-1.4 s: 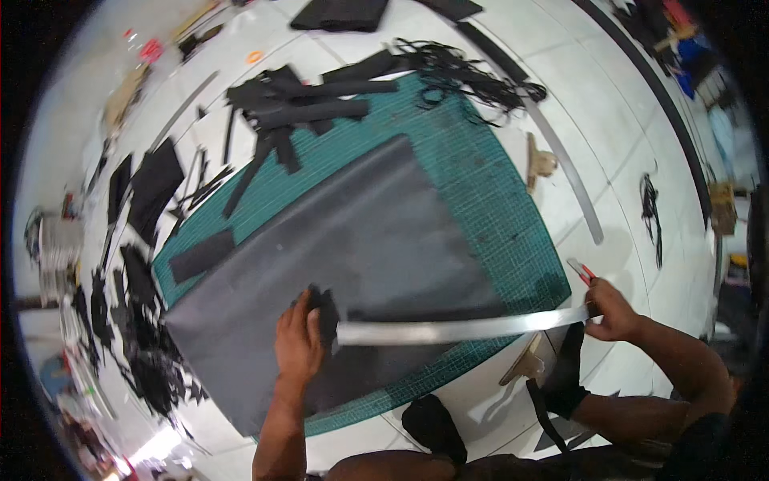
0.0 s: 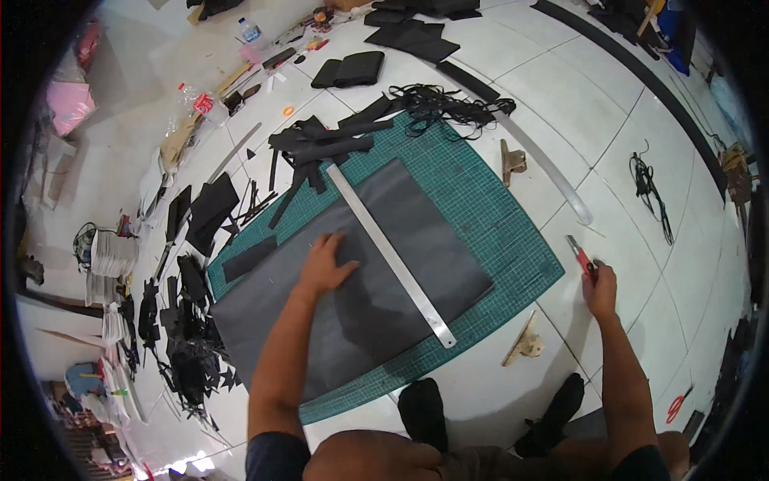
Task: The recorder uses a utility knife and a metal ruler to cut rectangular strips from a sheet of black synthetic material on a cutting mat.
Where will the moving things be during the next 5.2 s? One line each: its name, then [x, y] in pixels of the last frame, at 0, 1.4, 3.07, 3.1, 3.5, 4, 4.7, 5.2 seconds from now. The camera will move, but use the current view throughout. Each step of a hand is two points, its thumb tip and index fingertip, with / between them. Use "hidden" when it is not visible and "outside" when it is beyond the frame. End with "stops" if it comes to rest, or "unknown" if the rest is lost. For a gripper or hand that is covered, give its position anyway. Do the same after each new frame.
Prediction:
red utility knife: [583, 259] [466, 344] [464, 342] [463, 342] stops
left hand: [355, 264]/[342, 233] [367, 244]/[346, 208] [367, 248]/[344, 206] [367, 248]/[344, 206] [370, 250]/[345, 207] [371, 250]/[346, 206] [371, 251]/[350, 208] [394, 288]/[360, 228]
right hand: [587, 275]/[594, 261] [453, 352]/[462, 348] [448, 353]/[461, 348] [448, 352]/[460, 348] [448, 351]/[465, 345] stops

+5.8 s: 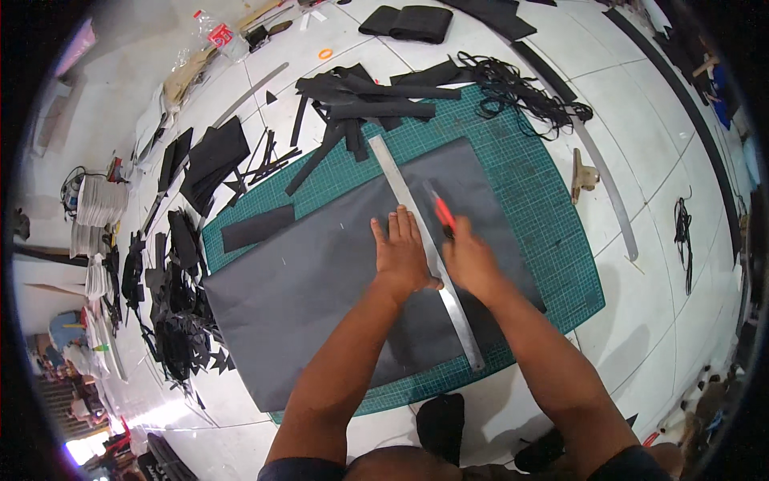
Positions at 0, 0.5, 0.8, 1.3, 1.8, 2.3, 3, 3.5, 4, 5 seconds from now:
red utility knife: [443, 213] [405, 187] [411, 199] [470, 329] [498, 353] [406, 186] [423, 218] [491, 369] [523, 218] [573, 206]
folded black rectangular strip: hidden hidden hidden hidden hidden hidden hidden hidden [474, 240] [534, 223]
right hand: [449, 239]/[456, 226] [407, 213]/[418, 204] [414, 225]/[425, 217] [475, 362]/[484, 347] [504, 386]/[513, 371] [408, 213]/[420, 206] [430, 243]/[438, 234] [495, 395]/[505, 380] [508, 244]/[525, 238] [558, 229]/[572, 222]

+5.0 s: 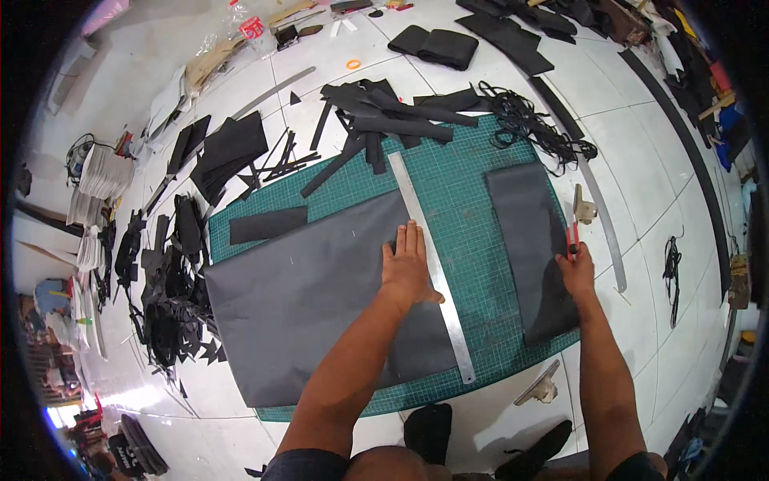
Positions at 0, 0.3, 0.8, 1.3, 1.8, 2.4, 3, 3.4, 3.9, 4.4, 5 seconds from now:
straight metal ruler: [434, 267] [432, 267] [428, 263] [380, 283] [381, 292] [381, 292] [381, 292] [381, 292] [381, 292] [420, 268] [408, 282]
red utility knife: [572, 237] [506, 298] [451, 351] [420, 375] [438, 275] [436, 274] [436, 271] [478, 247] [487, 247] [443, 324] [461, 368]
large black synthetic sheet: [336, 301] [336, 301] [331, 299] [326, 298] [323, 296] [326, 296] [326, 297] [352, 288] [359, 287] [366, 284] [366, 284]
right hand: [556, 257]/[569, 252] [488, 326]/[505, 315] [447, 381]/[464, 364] [422, 392]/[437, 382] [431, 297]/[446, 290] [428, 296]/[444, 283] [432, 297]/[448, 287] [473, 274]/[486, 262] [483, 272]/[498, 265] [444, 345]/[458, 332] [450, 381]/[466, 373]

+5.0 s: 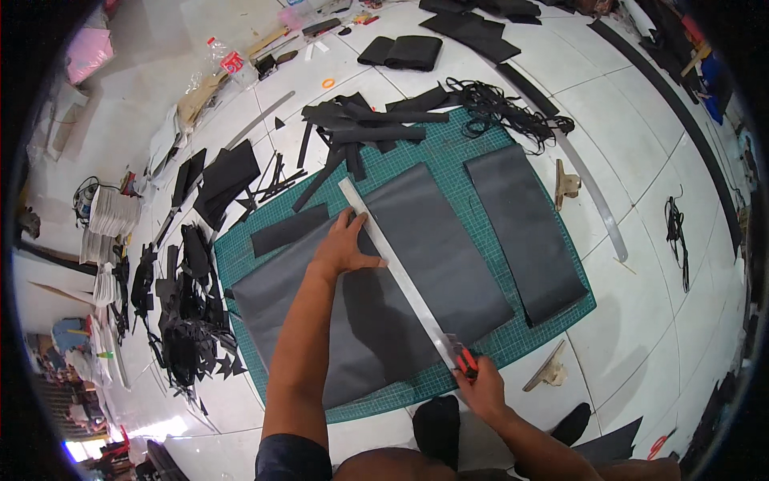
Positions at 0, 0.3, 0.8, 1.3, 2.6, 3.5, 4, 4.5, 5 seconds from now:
red utility knife: [465, 360] [474, 357] [477, 353] [478, 352] [473, 353] [469, 349] [472, 347] [431, 267] [432, 300]
left hand: [381, 268]/[361, 213] [379, 261]/[363, 211] [377, 256]/[356, 206] [378, 253]/[357, 203] [377, 256]/[353, 203] [379, 259]/[364, 226] [402, 297]/[370, 234] stops
right hand: [454, 374]/[470, 365] [460, 372]/[476, 370] [459, 365]/[475, 365] [460, 363]/[476, 364] [455, 369]/[473, 370] [454, 368]/[477, 361] [454, 367]/[479, 360] [432, 297]/[441, 281] [427, 320]/[445, 307]

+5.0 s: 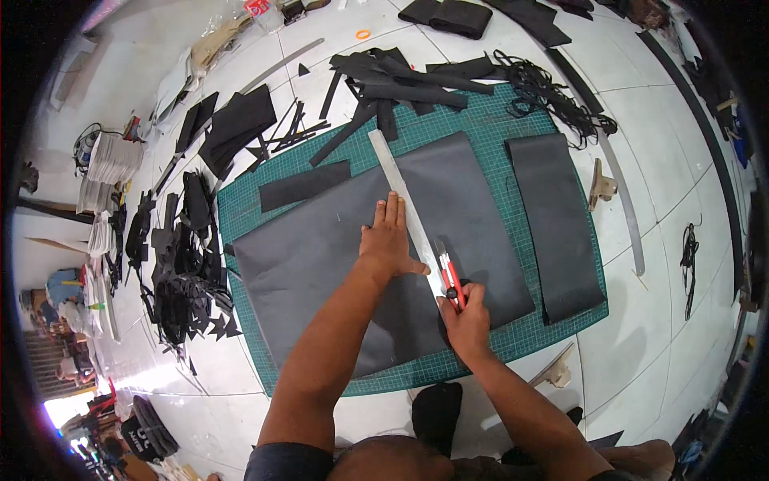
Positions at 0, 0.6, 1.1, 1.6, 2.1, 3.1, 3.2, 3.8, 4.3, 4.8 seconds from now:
red utility knife: [451, 279] [408, 176] [402, 172] [459, 316] [482, 347] [400, 179] [400, 176] [426, 231] [442, 258] [420, 229]
right hand: [443, 300]/[463, 289] [412, 206]/[424, 196] [404, 198]/[417, 191] [462, 348]/[474, 334] [486, 378]/[498, 362] [402, 202]/[419, 201] [401, 201]/[418, 197] [437, 260]/[444, 248] [456, 296]/[464, 280] [429, 260]/[439, 250]

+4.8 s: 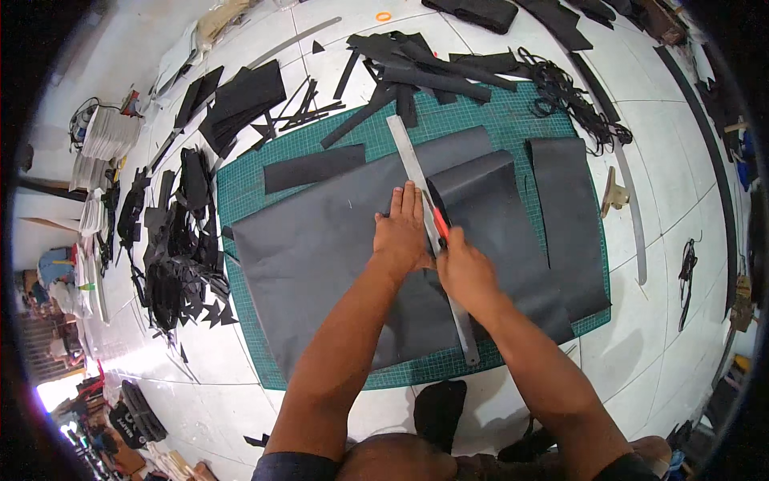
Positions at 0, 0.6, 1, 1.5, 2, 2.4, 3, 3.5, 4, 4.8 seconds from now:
red utility knife: [440, 222] [419, 161] [426, 164] [473, 316] [519, 371] [562, 356] [612, 349] [668, 385] stops
large black synthetic sheet: [370, 255] [370, 255] [370, 255] [370, 255] [370, 255] [370, 255] [370, 255] [370, 255] [370, 255] [345, 259]
folded black rectangular strip: hidden hidden hidden [486, 231] [486, 231] [479, 231] [496, 238] [480, 244] [598, 242] [573, 235]
left hand: [436, 267]/[414, 189] [437, 271]/[418, 191] [440, 272]/[421, 191] [434, 270]/[410, 187] [435, 262]/[410, 187] [449, 143]/[433, 113] [437, 161]/[438, 145] [449, 223]/[480, 194] [587, 153]/[583, 110] [381, 301]/[375, 259]
right hand: [442, 254]/[452, 244] [415, 190]/[432, 189] [425, 195]/[439, 189] [469, 349]/[482, 335] [507, 398]/[518, 388] [537, 372]/[546, 368] [596, 358]/[605, 356] [521, 295]/[531, 257] [614, 299]/[612, 279] [478, 332]/[496, 303]

